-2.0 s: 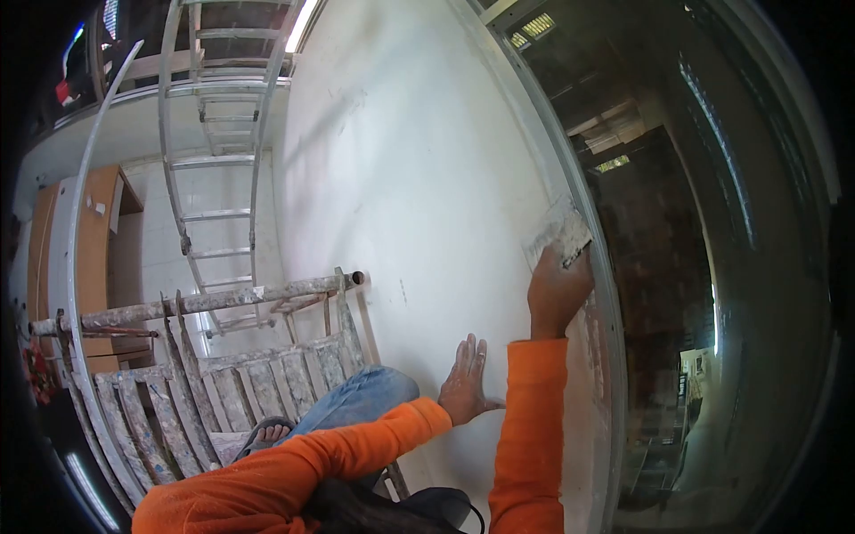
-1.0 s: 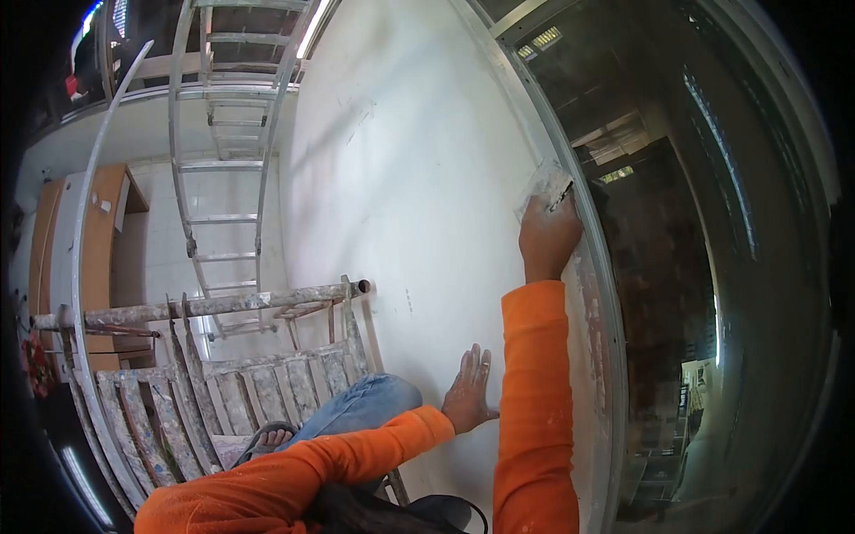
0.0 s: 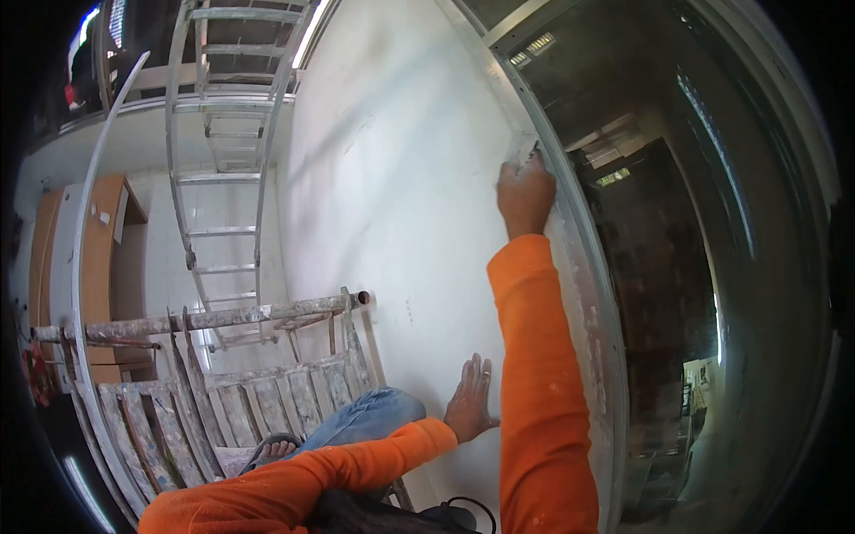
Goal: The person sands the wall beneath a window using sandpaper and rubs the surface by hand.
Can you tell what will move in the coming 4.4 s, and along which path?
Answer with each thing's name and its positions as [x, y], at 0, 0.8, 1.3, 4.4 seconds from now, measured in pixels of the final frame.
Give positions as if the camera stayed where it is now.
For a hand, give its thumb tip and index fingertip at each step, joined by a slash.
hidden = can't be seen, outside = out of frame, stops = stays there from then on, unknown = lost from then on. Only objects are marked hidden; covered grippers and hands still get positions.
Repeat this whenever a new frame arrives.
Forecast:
dusty sandpaper sheet: [521, 152] [552, 481] [558, 480] hidden
left hand: [503, 416]/[489, 363] [565, 332]/[576, 281] [494, 152]/[489, 119] unknown
right hand: [509, 167]/[520, 162] [554, 488]/[555, 482] [560, 487]/[563, 479] unknown

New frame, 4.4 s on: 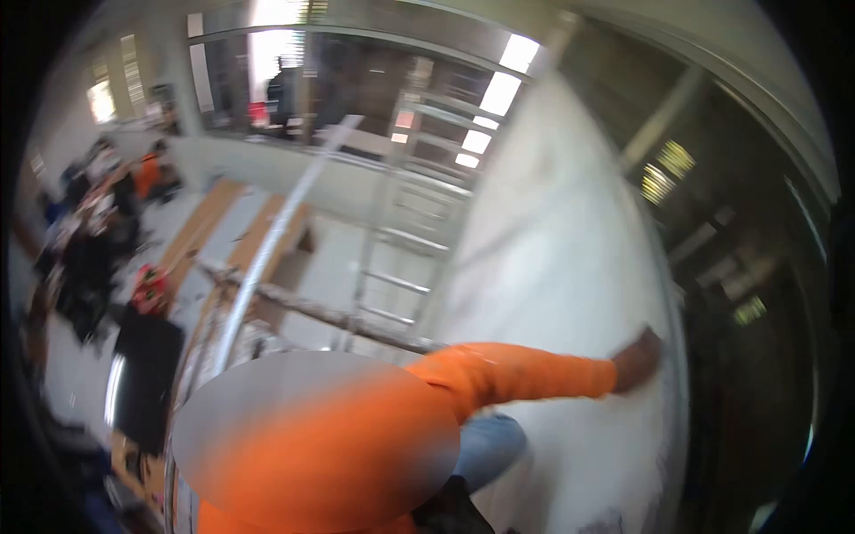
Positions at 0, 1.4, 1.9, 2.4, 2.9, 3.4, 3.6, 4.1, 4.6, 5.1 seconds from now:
dusty sandpaper sheet: hidden outside [617, 481] [635, 445] [639, 438] [661, 320] [645, 289] [664, 341] [656, 350] [674, 522]

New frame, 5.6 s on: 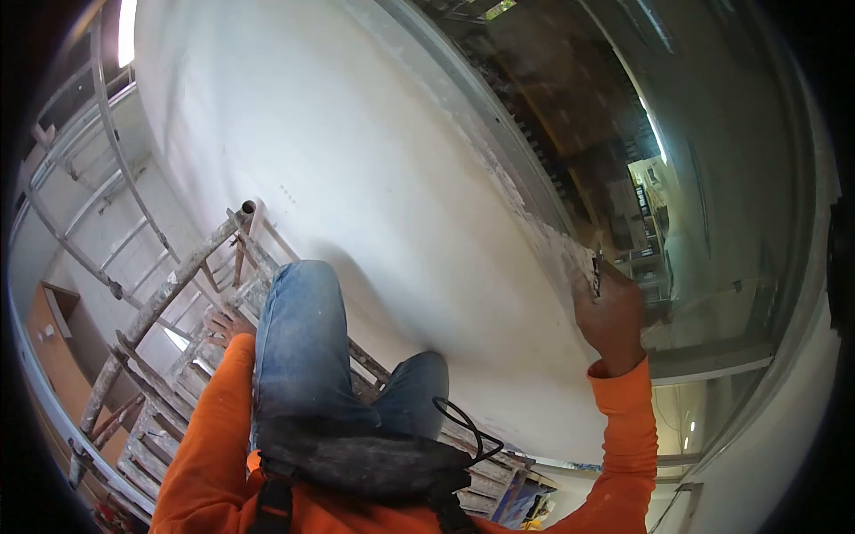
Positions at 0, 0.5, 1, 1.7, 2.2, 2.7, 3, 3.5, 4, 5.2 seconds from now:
dusty sandpaper sheet: [566, 256] [548, 239] [545, 233] [537, 230] [520, 198] [503, 189] [511, 182] [516, 198] [518, 195] [464, 110]
left hand: [239, 319]/[221, 302] [239, 318]/[220, 301] [240, 317]/[221, 300] [240, 316]/[222, 300] [239, 320]/[221, 301] [243, 321]/[220, 302] [244, 321]/[219, 301] [241, 318]/[217, 298] [252, 322]/[219, 300] [261, 326]/[219, 303]
right hand: [577, 274]/[581, 261] [558, 258]/[562, 243] [554, 253]/[558, 238] [550, 249]/[552, 234] [535, 225]/[541, 206] [521, 209]/[525, 197] [519, 204]/[523, 192] [527, 218]/[529, 204] [536, 222]/[540, 214] [476, 135]/[483, 130]

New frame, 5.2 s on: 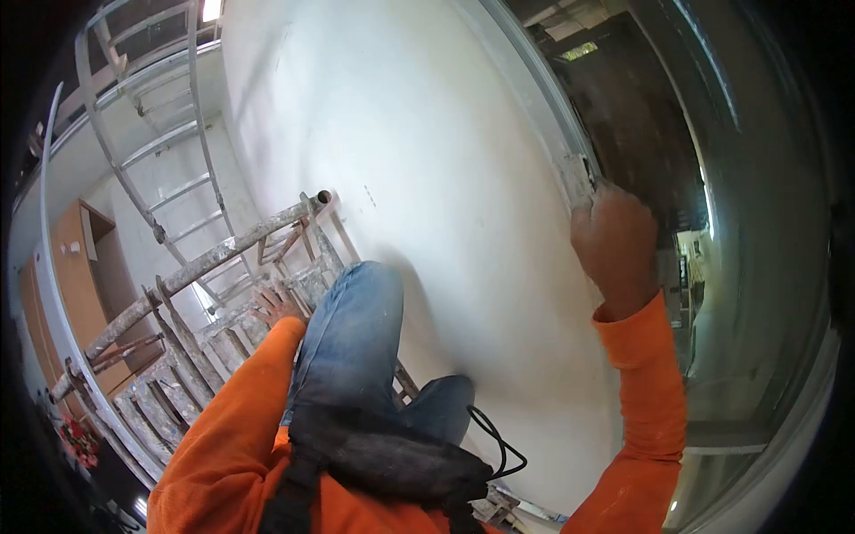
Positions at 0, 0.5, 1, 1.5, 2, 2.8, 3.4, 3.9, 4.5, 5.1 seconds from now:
dusty sandpaper sheet: [578, 179] [565, 145] [528, 88] [505, 45] [500, 16] outside outside [625, 50] [624, 414] [613, 425]
right hand: [584, 204]/[589, 201] [569, 161]/[578, 170] [544, 107]/[554, 115] [517, 61]/[527, 58] [493, 23]/[515, 24] outside outside [631, 83]/[637, 81] [623, 401]/[632, 409] [609, 391]/[616, 396]

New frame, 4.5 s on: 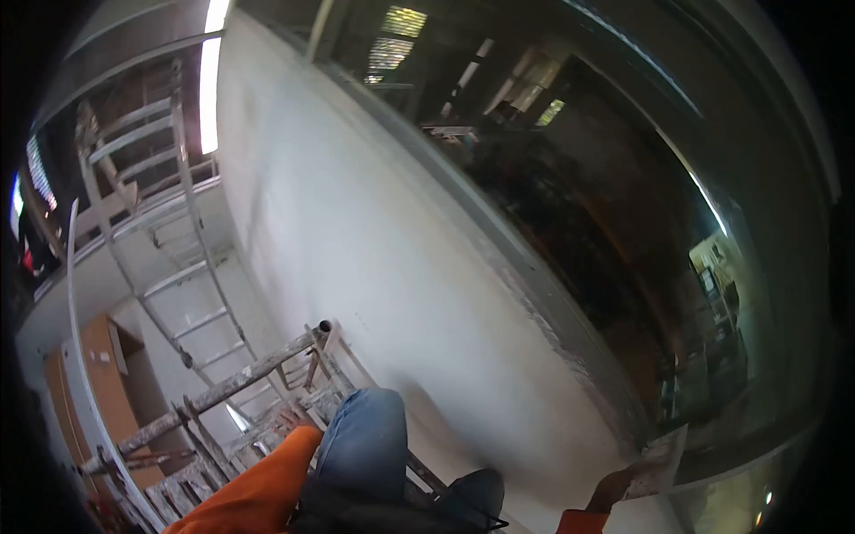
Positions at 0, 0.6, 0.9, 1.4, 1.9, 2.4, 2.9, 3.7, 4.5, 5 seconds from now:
dusty sandpaper sheet: [657, 463] [645, 479] [639, 480] [633, 465] [630, 464] [585, 480] [572, 486] [575, 472] [601, 475] [537, 399]
left hand: [322, 424]/[290, 403] [304, 412]/[281, 393] unknown
right hand: [652, 451]/[665, 455] [633, 447]/[643, 450] [630, 451]/[639, 451] [627, 445]/[634, 442] [622, 444]/[626, 438] [592, 460]/[590, 454] [584, 462]/[582, 461] [581, 465]/[582, 462] [589, 473]/[591, 453] [537, 407]/[537, 392]

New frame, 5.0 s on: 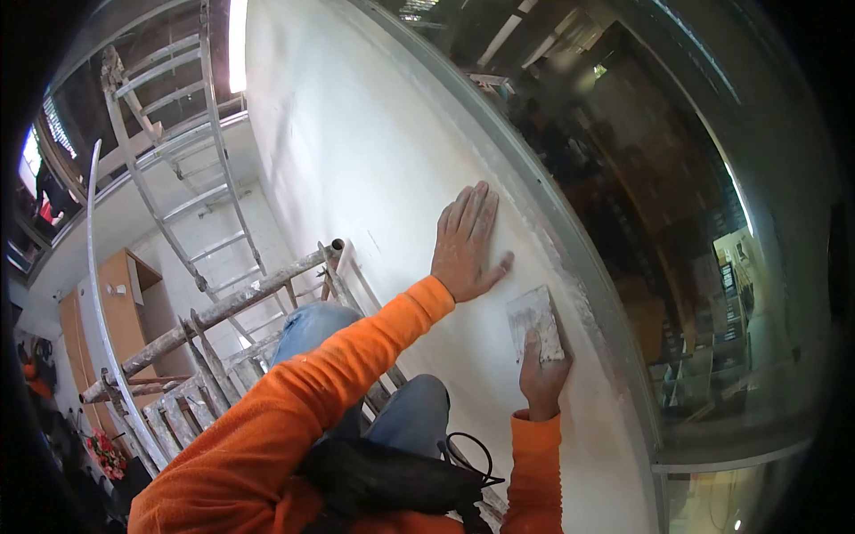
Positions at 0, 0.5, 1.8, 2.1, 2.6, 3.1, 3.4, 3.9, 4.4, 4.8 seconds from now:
dusty sandpaper sheet: [534, 323] [522, 286] [522, 265] [523, 266] [524, 251] [522, 243] [517, 236] [508, 227] [500, 212] [477, 185]
left hand: [506, 254]/[489, 193] [470, 228]/[476, 178] [467, 222]/[475, 171] [468, 222]/[476, 170] [467, 222]/[477, 171] [465, 219]/[477, 169] [464, 219]/[477, 170] [454, 212]/[468, 166] [436, 202]/[442, 157] [421, 191]/[415, 156]
right hand: [533, 331]/[536, 316] [518, 290]/[522, 281] [518, 265]/[526, 252] [522, 270]/[530, 258] [524, 257]/[532, 245] [520, 245]/[530, 229] [516, 238]/[523, 223] [503, 217]/[509, 211] [496, 208]/[503, 197] [470, 170]/[480, 163]

